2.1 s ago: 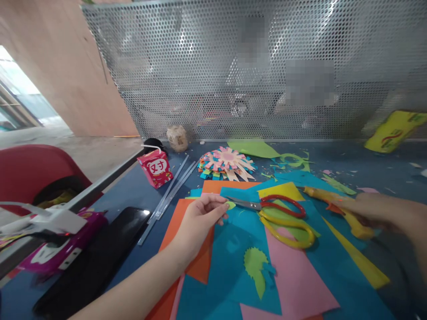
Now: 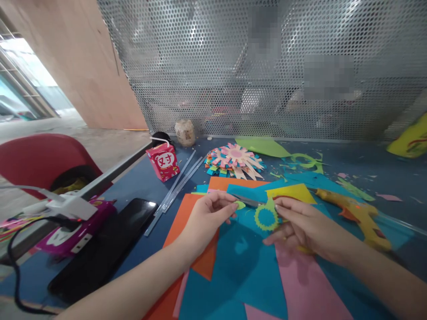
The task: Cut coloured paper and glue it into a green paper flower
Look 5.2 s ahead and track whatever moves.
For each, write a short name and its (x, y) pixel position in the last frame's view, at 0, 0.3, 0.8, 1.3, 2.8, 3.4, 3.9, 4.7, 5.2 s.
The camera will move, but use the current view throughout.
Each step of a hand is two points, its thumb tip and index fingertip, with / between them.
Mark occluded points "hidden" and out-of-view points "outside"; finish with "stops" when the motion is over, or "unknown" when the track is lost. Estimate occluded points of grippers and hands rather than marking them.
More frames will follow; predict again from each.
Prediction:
green and teal serrated paper flower: (266, 217) (264, 219) (267, 225) (279, 228) (266, 228) (264, 222) (268, 241) (268, 239) (268, 237)
small green paper leaf: (240, 205) (239, 205) (239, 207) (240, 208) (243, 209) (241, 205) (260, 251) (272, 265) (272, 263)
left hand: (243, 203)/(236, 202) (242, 203)/(237, 203) (240, 206)/(241, 201) (243, 207)/(241, 203) (242, 209)/(241, 203) (239, 208)/(236, 200) (248, 243)/(276, 233) (252, 254)/(287, 251) (250, 257)/(286, 247)
right hand: (268, 208)/(273, 209) (267, 213)/(272, 212) (267, 211)/(268, 215) (274, 202)/(269, 215) (269, 225)/(272, 215) (275, 229)/(276, 228) unknown

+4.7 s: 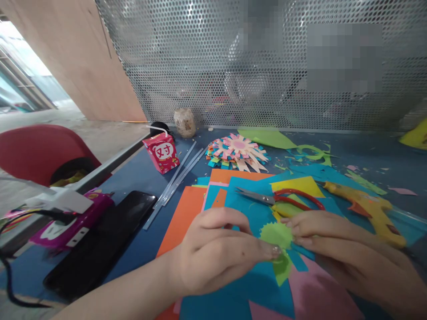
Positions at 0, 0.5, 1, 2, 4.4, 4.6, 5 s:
green and teal serrated paper flower: (276, 236) (275, 235) (271, 211) (263, 219) (272, 244) stops
small green paper leaf: (281, 265) (280, 263) (266, 196) (256, 208) (261, 271) stops
left hand: (258, 253)/(305, 256) (256, 256)/(303, 251) (251, 217)/(238, 175) (249, 204)/(241, 181) (269, 259)/(273, 216) (268, 261)/(271, 215) (270, 263)/(271, 215)
right hand: (310, 252)/(296, 239) (306, 244)/(290, 238) (273, 212)/(279, 210) (267, 222)/(275, 215) unknown

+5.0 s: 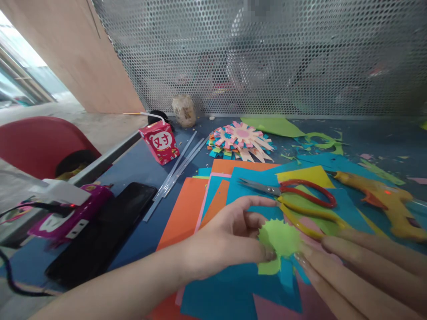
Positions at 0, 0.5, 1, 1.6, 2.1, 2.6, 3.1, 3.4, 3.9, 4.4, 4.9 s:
green and teal serrated paper flower: (280, 238) (277, 210) (271, 213) (270, 215) (270, 212) (259, 259) (270, 256) (285, 238) (291, 179) (286, 177) (274, 189)
small green paper leaf: (267, 268) (266, 213) (261, 199) (260, 204) (258, 198) (241, 257) (259, 271) (274, 250) (278, 178) (273, 175) (261, 185)
left hand: (278, 260)/(278, 207) (255, 193)/(252, 187) (258, 199)/(254, 184) (258, 204)/(250, 197) (246, 185)/(240, 184) (251, 191)/(250, 191) (247, 203)/(255, 170) (259, 226)/(274, 185) (266, 241)/(266, 175) (258, 229)/(270, 182) (258, 229)/(284, 191)

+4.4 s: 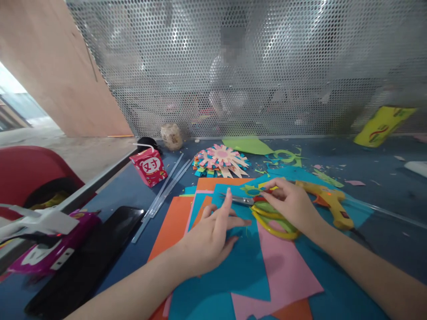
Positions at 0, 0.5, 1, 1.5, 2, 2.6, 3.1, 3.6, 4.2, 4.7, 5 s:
green and teal serrated paper flower: (256, 189) (248, 200) (240, 211) (243, 212) (240, 210) stops
small green paper leaf: (246, 188) (238, 198) (230, 208) (230, 209) (230, 211) (230, 211) hidden hidden (230, 212) stops
left hand: (236, 236)/(236, 194) (236, 236)/(245, 199) (235, 233)/(249, 201) (229, 244)/(243, 199) (233, 244)/(253, 212) (229, 251)/(252, 212) (238, 245)/(244, 198) (236, 244)/(244, 202) (231, 226)/(224, 186) outside/(271, 246) unknown
right hand: (261, 193)/(265, 194) (259, 202)/(256, 203) (243, 222)/(241, 207) (244, 222)/(242, 207) (244, 220)/(242, 210) (244, 221)/(243, 210) (244, 222)/(242, 209) (244, 223)/(243, 212) (244, 223)/(243, 212) (269, 185)/(265, 186) (277, 184)/(264, 183)

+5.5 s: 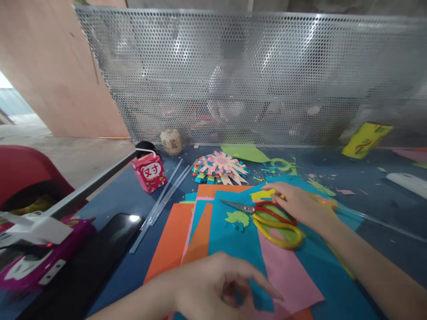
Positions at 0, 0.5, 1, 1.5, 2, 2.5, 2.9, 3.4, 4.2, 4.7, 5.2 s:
left hand: outside/(281, 304) outside/(281, 304) outside/(282, 300) outside/(286, 307) outside/(285, 308) (229, 231)/(240, 229) (227, 230)/(237, 215) (231, 229)/(243, 213) (234, 227)/(243, 219) (237, 223)/(244, 217) (222, 227)/(237, 207)

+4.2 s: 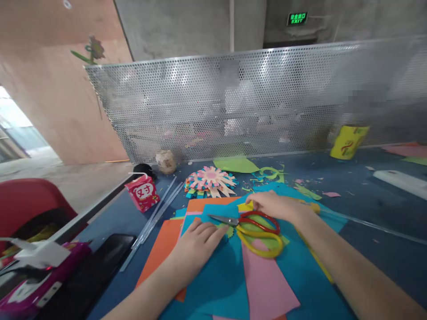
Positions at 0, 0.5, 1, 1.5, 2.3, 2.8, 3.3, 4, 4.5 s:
green and teal serrated paper flower: (229, 231) (229, 231) (229, 231) (225, 225) (213, 241) (207, 232) (205, 226) stops
yellow hot glue gun: (313, 208) (313, 208) (313, 208) (313, 208) (309, 212) (309, 211) (296, 182) (293, 168) (290, 167)
left hand: (218, 240)/(227, 231) (220, 235)/(229, 229) (207, 240)/(220, 220) (214, 229)/(221, 212) (210, 225)/(212, 220) (221, 246)/(220, 214) (222, 246)/(232, 226) (230, 259)/(238, 228) (233, 260)/(246, 242)
right hand: (250, 209)/(248, 206) (249, 209)/(248, 204) (253, 208)/(251, 204) (246, 208)/(244, 207) (279, 204)/(297, 203) (285, 210)/(304, 213) (285, 185)/(292, 190) (283, 171)/(279, 172) (281, 170)/(278, 172)

